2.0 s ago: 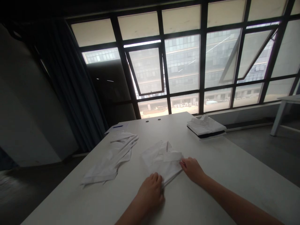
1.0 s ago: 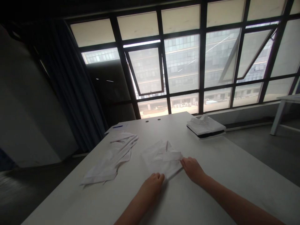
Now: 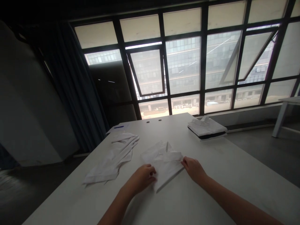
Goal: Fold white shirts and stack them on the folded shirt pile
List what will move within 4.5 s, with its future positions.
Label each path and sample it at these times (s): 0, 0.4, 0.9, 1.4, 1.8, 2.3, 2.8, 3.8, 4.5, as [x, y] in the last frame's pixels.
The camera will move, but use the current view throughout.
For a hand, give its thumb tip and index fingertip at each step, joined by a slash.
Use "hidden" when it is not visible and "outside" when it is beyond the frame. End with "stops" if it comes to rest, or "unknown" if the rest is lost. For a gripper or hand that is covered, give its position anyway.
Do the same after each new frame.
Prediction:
folded white collared shirt: [162, 164] [161, 163] [160, 165] [159, 173] [161, 175] [172, 184] [174, 190] [179, 195] [178, 193]
left hand: [156, 181]/[157, 176] [164, 189]/[163, 168] [167, 189]/[168, 174] [176, 199]/[174, 181] [179, 203]/[176, 180] [168, 184]/[171, 183] [157, 176]/[159, 172] [162, 173]/[160, 177] [155, 171]/[155, 172]
right hand: [182, 161]/[185, 165] [180, 165]/[179, 165] [174, 177]/[171, 176] [178, 187]/[173, 169] [180, 177]/[179, 164] [185, 165]/[186, 157] [183, 172]/[179, 171] [176, 175]/[175, 175] [187, 165]/[187, 165]

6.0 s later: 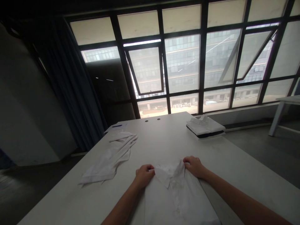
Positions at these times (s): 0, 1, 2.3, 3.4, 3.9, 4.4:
folded white collared shirt: [176, 194] [176, 196] [175, 193] [175, 193] [168, 185] [170, 162]
left hand: [154, 171]/[155, 172] [167, 181]/[168, 180] [154, 173]/[156, 172] [151, 166]/[154, 166] [142, 161]/[143, 157] [168, 189]/[173, 175]
right hand: [185, 163]/[183, 163] [176, 182]/[175, 180] [184, 166]/[182, 165] [187, 160]/[184, 159] outside/[160, 207] [174, 179]/[172, 167]

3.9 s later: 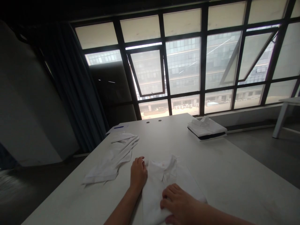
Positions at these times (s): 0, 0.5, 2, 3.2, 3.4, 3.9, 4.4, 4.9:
folded white collared shirt: [170, 186] [172, 163] [174, 162] [205, 126] [205, 126] [206, 122] [210, 113] [206, 124]
left hand: [143, 162]/[145, 159] [170, 191]/[174, 177] [161, 179]/[163, 177] [164, 179]/[168, 176] [164, 179]/[168, 177] [163, 179]/[167, 179] stops
right hand: outside/[161, 209] [175, 181]/[173, 169] [183, 173]/[176, 171] [206, 135]/[206, 131] [205, 136]/[205, 129] [209, 124]/[209, 122] [212, 105]/[213, 104] [209, 132]/[208, 131]

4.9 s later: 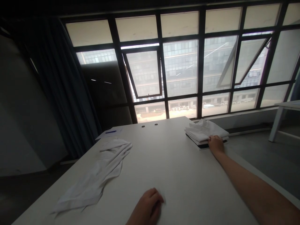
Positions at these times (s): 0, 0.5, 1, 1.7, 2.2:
left hand: [158, 206]/[163, 205] [158, 205]/[164, 205] [157, 207]/[164, 206] [158, 207]/[165, 205] [148, 191]/[152, 188]
right hand: [210, 139]/[209, 138] [200, 143]/[199, 136] [203, 147]/[198, 140] [196, 148]/[195, 139] [171, 199]/[168, 182]

